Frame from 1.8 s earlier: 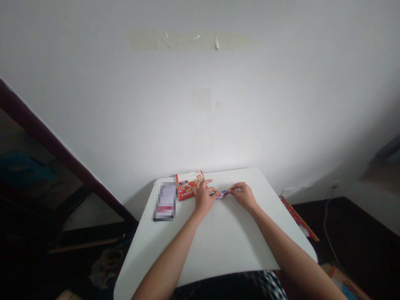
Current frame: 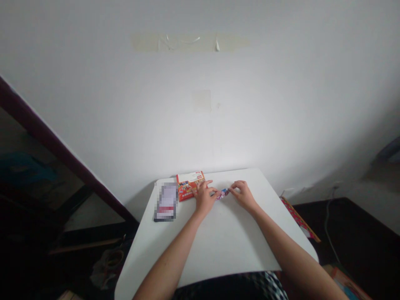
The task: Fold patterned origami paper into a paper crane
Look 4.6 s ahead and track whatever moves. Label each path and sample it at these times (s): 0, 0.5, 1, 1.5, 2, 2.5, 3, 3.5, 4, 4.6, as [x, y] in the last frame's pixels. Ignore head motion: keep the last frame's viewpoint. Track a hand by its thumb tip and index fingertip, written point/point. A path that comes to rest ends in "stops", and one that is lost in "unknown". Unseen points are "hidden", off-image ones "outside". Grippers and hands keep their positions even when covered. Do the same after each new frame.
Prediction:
right hand: [229, 189]/[230, 191] [230, 188]/[230, 190] [224, 194]/[225, 192] stops

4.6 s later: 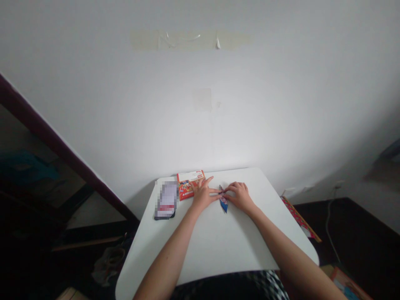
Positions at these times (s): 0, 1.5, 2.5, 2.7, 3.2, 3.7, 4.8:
left hand: [221, 197]/[221, 193] [222, 196]/[221, 186] [222, 195]/[220, 186] [224, 198]/[220, 186] [222, 199]/[220, 195] [224, 205]/[219, 194] [221, 198]/[219, 193]

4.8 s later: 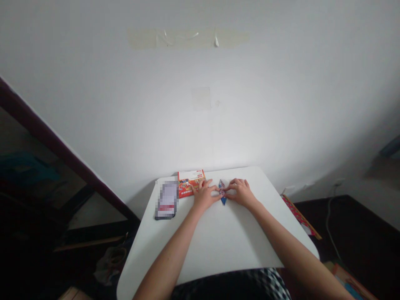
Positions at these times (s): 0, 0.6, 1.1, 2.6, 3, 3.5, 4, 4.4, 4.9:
left hand: [222, 197]/[219, 192] [222, 203]/[219, 191] [223, 206]/[220, 191] [222, 202]/[220, 191] [219, 197]/[220, 192] [221, 196]/[221, 194] [220, 192]/[221, 193] stops
right hand: [224, 195]/[224, 191] [225, 204]/[224, 190] [225, 206]/[224, 190] [227, 194]/[224, 194] stops

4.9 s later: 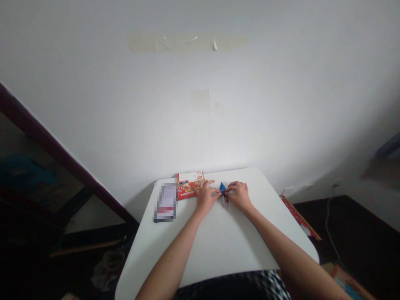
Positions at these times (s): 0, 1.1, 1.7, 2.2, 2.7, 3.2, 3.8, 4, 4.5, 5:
right hand: [226, 192]/[225, 193] [225, 192]/[225, 194] [225, 191]/[226, 192] [226, 191]/[226, 189] [226, 191]/[226, 191] [225, 191]/[226, 192] [226, 192]/[225, 189] [225, 192]/[225, 188] [225, 193]/[223, 188] [225, 193]/[221, 185]

